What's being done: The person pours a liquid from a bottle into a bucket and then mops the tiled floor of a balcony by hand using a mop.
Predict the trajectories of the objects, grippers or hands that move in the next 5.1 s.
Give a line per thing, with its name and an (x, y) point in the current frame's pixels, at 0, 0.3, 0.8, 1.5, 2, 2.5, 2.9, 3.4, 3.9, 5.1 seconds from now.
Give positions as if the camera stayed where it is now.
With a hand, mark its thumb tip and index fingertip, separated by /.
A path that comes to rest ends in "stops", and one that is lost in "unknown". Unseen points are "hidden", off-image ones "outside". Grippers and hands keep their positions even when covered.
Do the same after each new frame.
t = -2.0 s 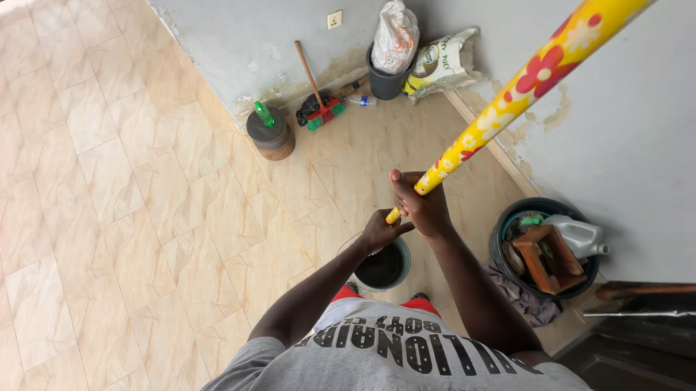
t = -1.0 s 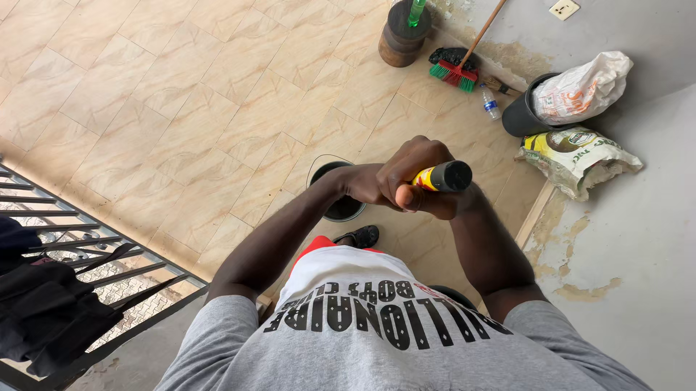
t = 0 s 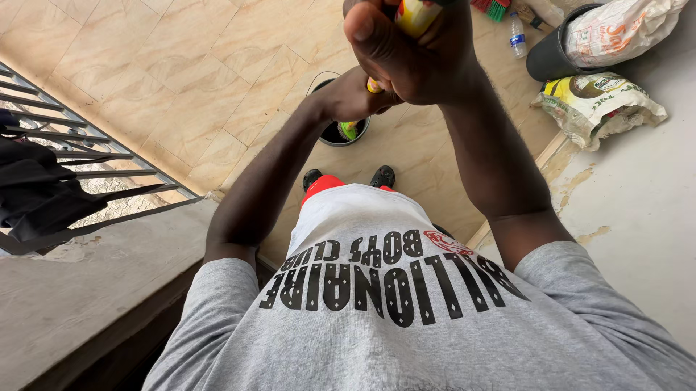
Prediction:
mop with yellow floral handle: (375, 84) (375, 74) (370, 93) (369, 102) (393, 115) (351, 97) (382, 115) (376, 103) (388, 103) (334, 69)
left hand: (400, 99)/(401, 92) (388, 100)/(390, 86) (377, 99)/(370, 94) (374, 111)/(370, 105) (370, 121)/(372, 111) (367, 108)/(361, 104) (371, 137)/(385, 117) (382, 114)/(375, 111) (386, 120)/(380, 117) (360, 87)/(357, 77)
right hand: (352, 38)/(370, 59) (342, 62)/(375, 77) (340, 80)/(366, 95) (339, 84)/(366, 96) (384, 124)/(414, 106) (317, 86)/(346, 98) (361, 135)/(397, 113) (350, 97)/(376, 105) (364, 95)/(389, 104) outside/(335, 37)

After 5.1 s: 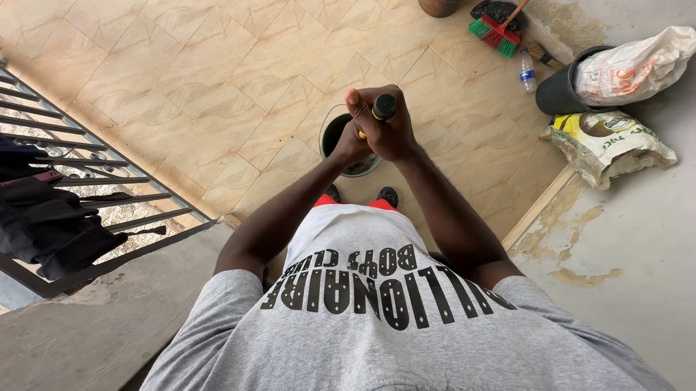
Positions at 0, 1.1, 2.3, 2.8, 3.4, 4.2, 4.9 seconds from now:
mop with yellow floral handle: (363, 133) (368, 136) (373, 124) (402, 103) (450, 13) (406, 21) (406, 21)
left hand: (383, 140)/(380, 130) (415, 145)/(411, 133) (397, 134)/(391, 122) (455, 92)/(452, 86) outside outside outside
right hand: (347, 92)/(372, 119) (404, 168)/(430, 162) (367, 122)/(390, 130) (450, 93)/(459, 66) outside outside outside

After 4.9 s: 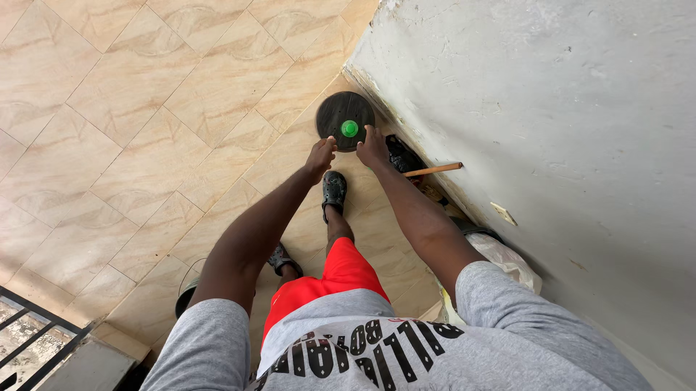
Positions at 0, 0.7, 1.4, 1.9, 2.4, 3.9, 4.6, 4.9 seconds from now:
green plastic bottle: (349, 129) (345, 129) (275, 207) (286, 386) outside outside outside outside
green bottle cap: (349, 129) (325, 166) (262, 260) outside outside outside outside outside
left hand: (333, 136)/(336, 142) (336, 142)/(333, 134) (291, 276)/(280, 233) outside outside outside outside outside
right hand: (357, 140)/(364, 121) (339, 129)/(346, 116) (255, 284)/(253, 265) outside outside outside outside outside

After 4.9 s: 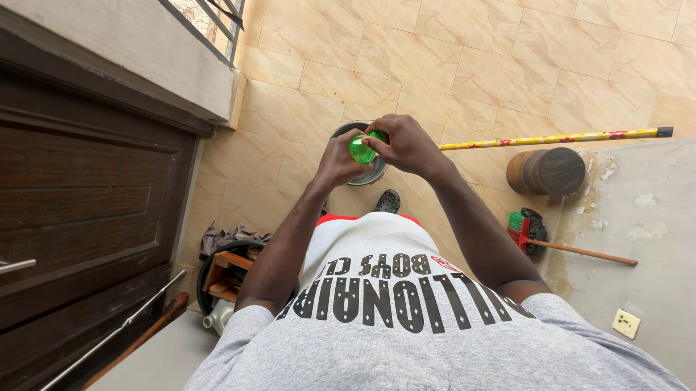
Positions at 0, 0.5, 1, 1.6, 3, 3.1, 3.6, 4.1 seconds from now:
green plastic bottle: (361, 150) (323, 131) (321, 134) (332, 137) (338, 128) (337, 124) (340, 131) (366, 149)
green bottle cap: (377, 137) (354, 116) (368, 120) (380, 105) (380, 106) (378, 106) (350, 124) (382, 144)
left hand: (372, 163)/(367, 140) (324, 150)/(327, 128) (322, 154)/(319, 134) (329, 156)/(326, 138) (339, 146)/(334, 128) (344, 143)/(338, 124) (352, 149)/(357, 124) (375, 168)/(384, 143)
right hand: (364, 142)/(368, 134) (350, 123)/(342, 109) (360, 123)/(362, 111) (371, 109)/(372, 97) (373, 113)/(379, 96) (370, 113)/(374, 97) (345, 134)/(338, 110) (366, 128)/(384, 145)

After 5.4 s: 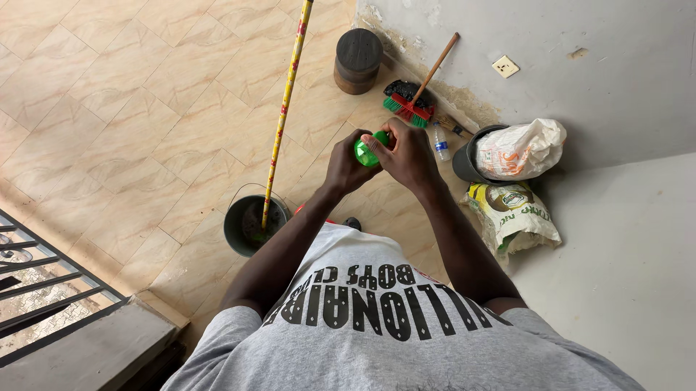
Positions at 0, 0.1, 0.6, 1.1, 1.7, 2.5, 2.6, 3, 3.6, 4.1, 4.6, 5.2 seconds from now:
mop with yellow floral handle: (280, 130) (280, 130) (280, 130) (280, 130) (280, 130) (280, 130) (280, 130) (280, 130) (280, 130) (280, 130) (280, 130) (270, 174)
green plastic bottle: (368, 152) (370, 147) (362, 71) (347, 10) outside (373, 33) (371, 38) (368, 45) stops
green bottle cap: (381, 138) (385, 133) (371, 34) outside outside (378, 25) (376, 30) (371, 39) (369, 37) (370, 32) (371, 26) (371, 26)
left hand: (385, 161)/(373, 139) (386, 158)/(378, 134) (376, 72)/(371, 49) (346, 5)/outside outside (372, 36)/(371, 38) (370, 38)/(368, 41) (370, 42)/(366, 47) (371, 34)/(369, 39) (358, 5)/(357, 8) outside (299, 62)/(274, 80)
right hand: (365, 139)/(383, 134) (372, 134)/(382, 123) (360, 34)/(369, 20) outside outside (372, 23)/(382, 22) (371, 29)/(381, 26) (368, 40)/(375, 33) (371, 42)/(376, 32) outside/(358, 1) outside (269, 71)/(257, 84)

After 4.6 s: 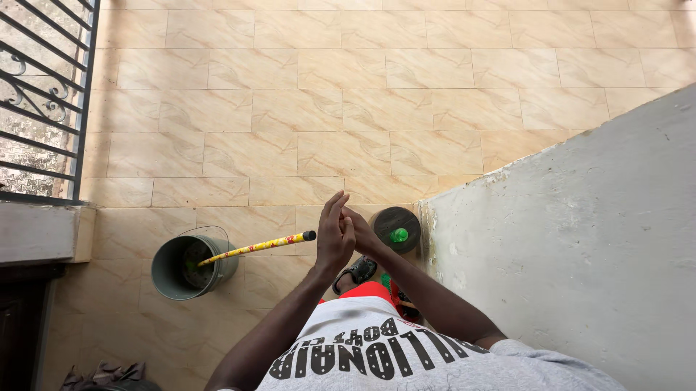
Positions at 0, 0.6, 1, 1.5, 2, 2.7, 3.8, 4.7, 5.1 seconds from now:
mop with yellow floral handle: (248, 249) (151, 310) (87, 349) (80, 288) (97, 214) (43, 252) outside outside outside
left hand: (345, 218)/(345, 195) (193, 304)/(187, 278) (96, 350)/(119, 306) (98, 269)/(106, 242) (94, 171)/(108, 170) (22, 257)/(36, 253) (18, 297)/outside (20, 310)/(32, 300) (41, 305)/(49, 304)
right hand: (331, 225)/(329, 220) (169, 285)/(166, 273) (53, 364)/(56, 368) (42, 256)/(46, 285) (52, 158)/(67, 194) outside outside outside outside

